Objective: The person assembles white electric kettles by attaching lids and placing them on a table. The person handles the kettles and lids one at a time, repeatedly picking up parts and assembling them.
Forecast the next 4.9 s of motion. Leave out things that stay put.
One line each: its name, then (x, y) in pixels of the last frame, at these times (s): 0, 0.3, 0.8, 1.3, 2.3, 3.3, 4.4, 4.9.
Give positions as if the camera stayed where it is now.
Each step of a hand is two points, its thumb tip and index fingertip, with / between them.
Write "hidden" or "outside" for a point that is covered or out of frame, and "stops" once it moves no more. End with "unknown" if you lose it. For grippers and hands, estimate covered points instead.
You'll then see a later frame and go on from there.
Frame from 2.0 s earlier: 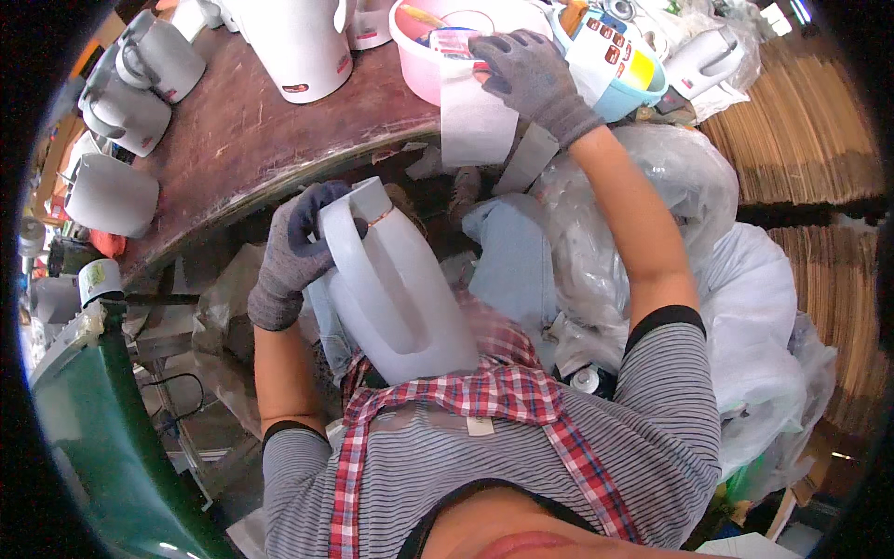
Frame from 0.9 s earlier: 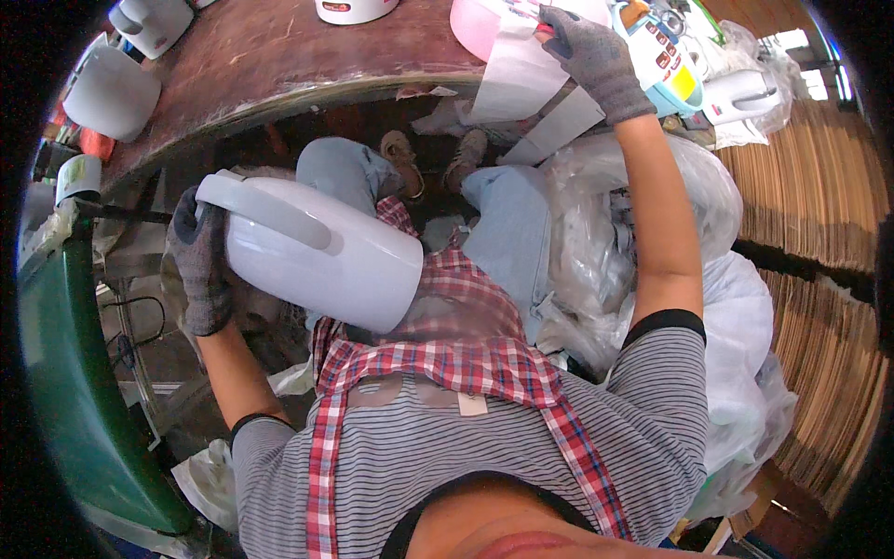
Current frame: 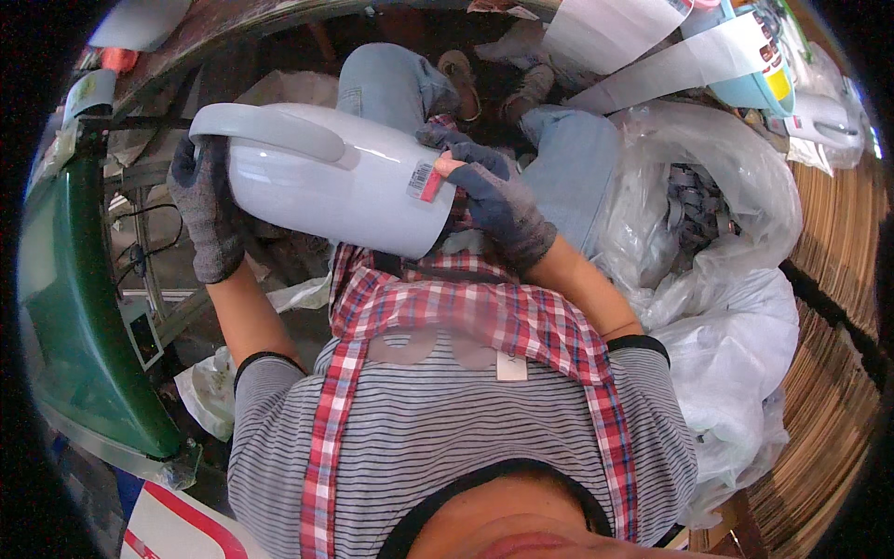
white kettle: (332, 179) (328, 175) (354, 150) (349, 160) (381, 146) (352, 115) (450, 107) (471, 128)
red and white barcode sticker: (425, 182) (415, 185) (429, 203) (429, 199) hidden hidden (500, 70) (541, 103)
brown logo sticker: hidden hidden (774, 58) (759, 50) (451, 193) (346, 173) (448, 149) (501, 192)
round black kettle base: hidden hidden hidden hidden hidden hidden (623, 221) (596, 187)
left hand: (210, 129)/(211, 123) (210, 136)/(209, 125) (241, 93)/(249, 72) (238, 84)/(250, 70) (334, 37)/(321, 28) (317, 9)/(331, 3) (342, 46)/(362, 42) (346, 73)/(369, 66)
right hand: (442, 179)/(435, 177) (425, 187)/(427, 167) (759, 59)/(780, 53) (762, 53)/(774, 45) (473, 179)/(468, 176) (573, 342)/(567, 339) (636, 263)/(647, 243) (604, 187)/(606, 133)

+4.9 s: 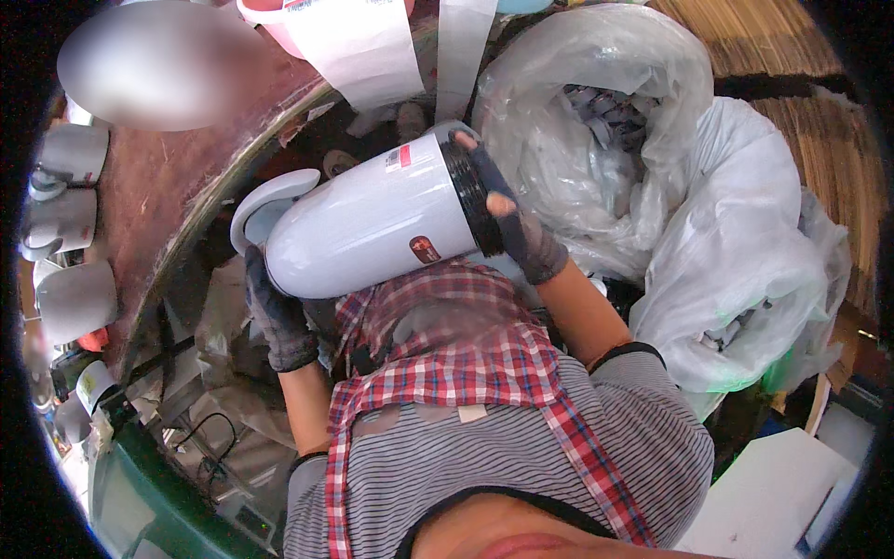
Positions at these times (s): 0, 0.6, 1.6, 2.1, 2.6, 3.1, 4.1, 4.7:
white kettle: (366, 221) (386, 231) (206, 263) (199, 269) (221, 259) (226, 243) (268, 210) (268, 207)
red and white barcode sticker: (400, 158) (431, 173) hidden hidden hidden hidden hidden hidden
brown logo sticker: (425, 250) (451, 268) (285, 241) hidden hidden hidden hidden hidden
white kettle lid: hidden hidden (585, 289) (578, 295) (85, 193) (101, 319) (145, 271) (161, 236)
left hand: (250, 256)/(264, 235) (266, 250)/(285, 234) (129, 277)/(112, 259) (193, 297)/(146, 276) (196, 225)/(124, 241) (227, 205)/(104, 221) (300, 183)/(136, 157) (295, 185)/(141, 156)
right hand: (473, 195)/(454, 142) (487, 218)/(474, 141) (576, 291)/(602, 286) (577, 284)/(594, 269) (196, 117)/(188, 19) (209, 230)/(110, 205) (287, 178)/(154, 167) (291, 100)/(179, 116)

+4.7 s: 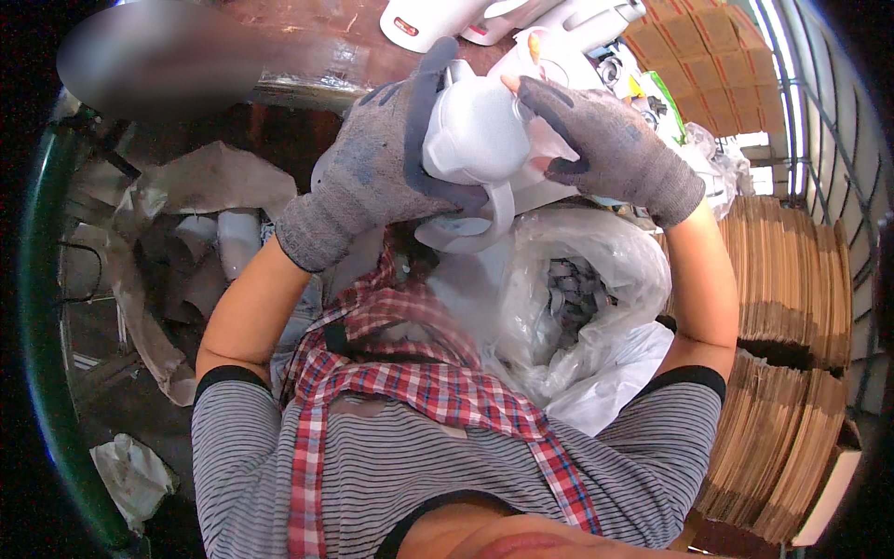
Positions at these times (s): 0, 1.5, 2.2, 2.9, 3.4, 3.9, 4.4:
white kettle: (426, 175) outside (466, 22) stops
white kettle: hidden (183, 285) (197, 297) (180, 345) (178, 310) (173, 306) (283, 282)
white kettle collar with handle: hidden hidden hidden hidden (555, 316) (473, 287) (472, 307)
left hand: (469, 188)/(454, 45) (68, 242)/(65, 186) (148, 164)/(139, 188) (107, 175)/(116, 233) (119, 261)/(116, 250) (99, 241)/(103, 207) (239, 243)/(243, 233)
right hand: (533, 155)/(498, 76) outside (573, 321)/(578, 322) (563, 318)/(577, 314) (564, 320)/(573, 314) (480, 290)/(481, 265) (486, 282)/(481, 258)

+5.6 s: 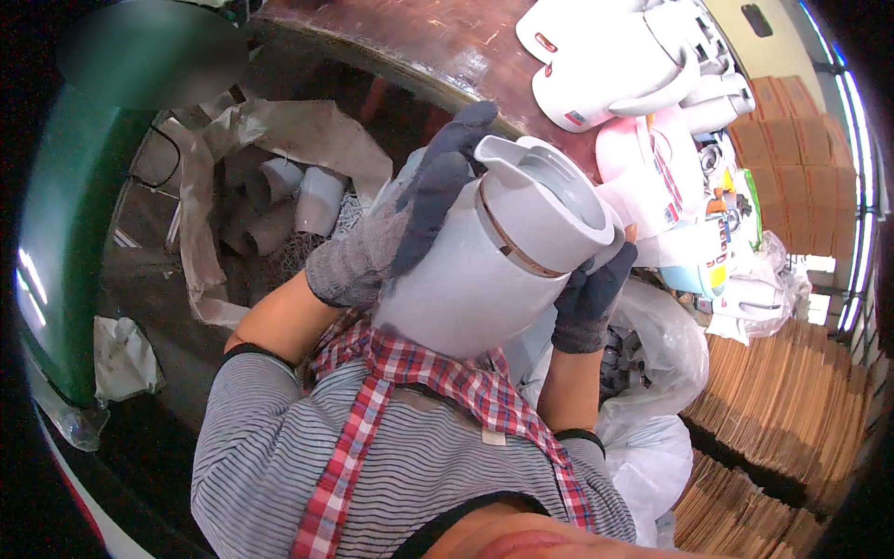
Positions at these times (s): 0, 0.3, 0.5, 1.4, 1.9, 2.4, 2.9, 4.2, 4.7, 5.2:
white kettle: (482, 273) (482, 275) (472, 271) (443, 272) (471, 263) (477, 286) (491, 295) (506, 297) (486, 278) (484, 284)
white kettle collar with handle: (552, 200) (561, 205) (548, 198) (490, 197) (506, 166) (511, 204) (536, 231) (544, 228) (526, 191) (536, 207)
left hand: (477, 190)/(489, 128) (478, 164)/(491, 121) (484, 175)/(475, 101) (483, 166)/(489, 159) (500, 104)/(506, 147) (494, 169)/(498, 176) (530, 221)/(537, 207) (538, 210)/(532, 206) (501, 124)/(520, 106) (522, 202)/(539, 187)
right hand: (631, 229)/(594, 210) (637, 238)/(598, 214) (617, 227)/(579, 216) (507, 207)/(515, 188) (621, 186)/(607, 155) (561, 205)/(525, 193) (576, 227)/(553, 215) (565, 172)/(551, 131) (558, 180)/(565, 177) (558, 198)/(539, 197)

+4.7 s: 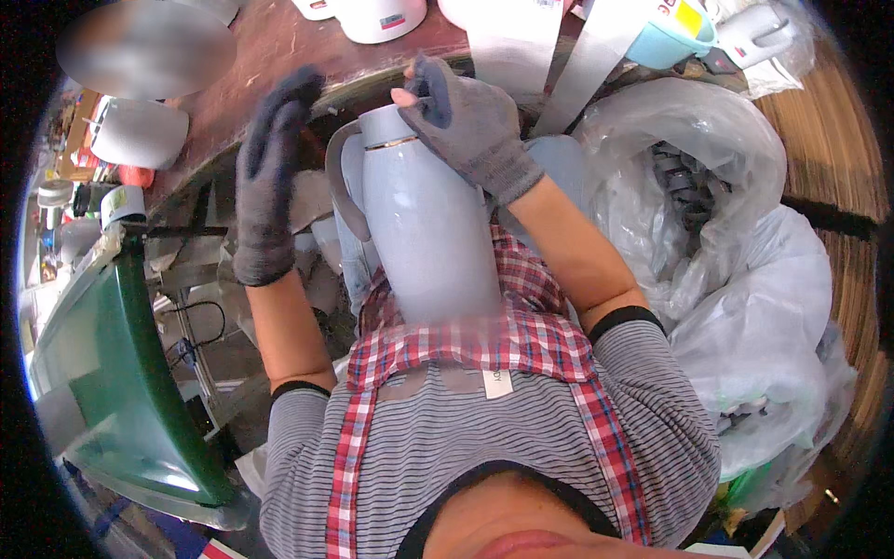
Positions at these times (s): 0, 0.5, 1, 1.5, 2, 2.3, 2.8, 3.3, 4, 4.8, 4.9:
white kettle: (426, 224) (432, 228) (434, 237) (426, 225) (351, 186) (190, 138) (193, 128) (198, 117) (188, 118) (196, 114) (209, 112)
white kettle collar with handle: (388, 126) (419, 125) (426, 145) (397, 132) (302, 107) (96, 135) (124, 115) (134, 96) (126, 99) (130, 103) (152, 89)
left hand: (303, 116)/(312, 83) (397, 136)/(399, 111) (389, 131)/(402, 114) (355, 127)/(354, 96) (213, 186)/(226, 160) (99, 239)/(93, 214) (132, 191)/(132, 181) (138, 178)/(145, 163) (133, 171)/(118, 166) (139, 178)/(138, 167) (149, 169)/(151, 155)
right hand: (398, 92)/(416, 78) (428, 99)/(422, 112) (454, 112)/(452, 126) (424, 121)/(425, 100) (460, 103)/(467, 54) (732, 2)/outside (774, 28)/(768, 18) outside (695, 57)/(709, 69) (774, 80)/(756, 64) (790, 77)/(770, 64)

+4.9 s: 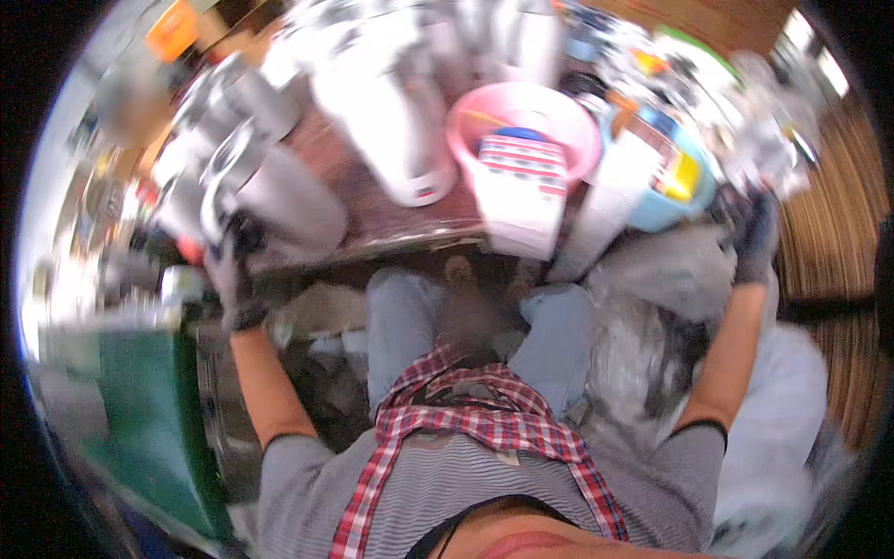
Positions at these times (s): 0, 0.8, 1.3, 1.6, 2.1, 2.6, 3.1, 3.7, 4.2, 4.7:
white kettle: (284, 198) (284, 195) (287, 189) (299, 189) (309, 187) (315, 183) (324, 176) (269, 248) (285, 245) (324, 253)
white kettle collar with handle: (237, 157) (254, 144) (263, 139) (274, 137) (282, 132) (288, 127) (297, 122) (165, 222) (182, 189) (212, 176)
yellow-tipped mallet: hidden (259, 128) (263, 134) (291, 138) (311, 120) (327, 112) (308, 115) (771, 171) hidden hidden
left hand: (224, 228)/(226, 216) (244, 195)/(250, 191) (246, 192)/(252, 185) (244, 187)/(249, 183) (249, 183)/(251, 176) (260, 187)/(252, 169) (245, 165)/(250, 154) (213, 269)/(205, 251) (233, 265)/(223, 246) (204, 230)/(225, 203)
right hand: (764, 182)/(748, 174) (321, 157)/(294, 111) (311, 157)/(301, 120) (327, 161)/(313, 123) (361, 168)/(350, 124) (381, 153)/(372, 113) (359, 158)/(344, 113) (759, 187)/(771, 173) (708, 153)/(708, 138) (704, 155)/(708, 145)

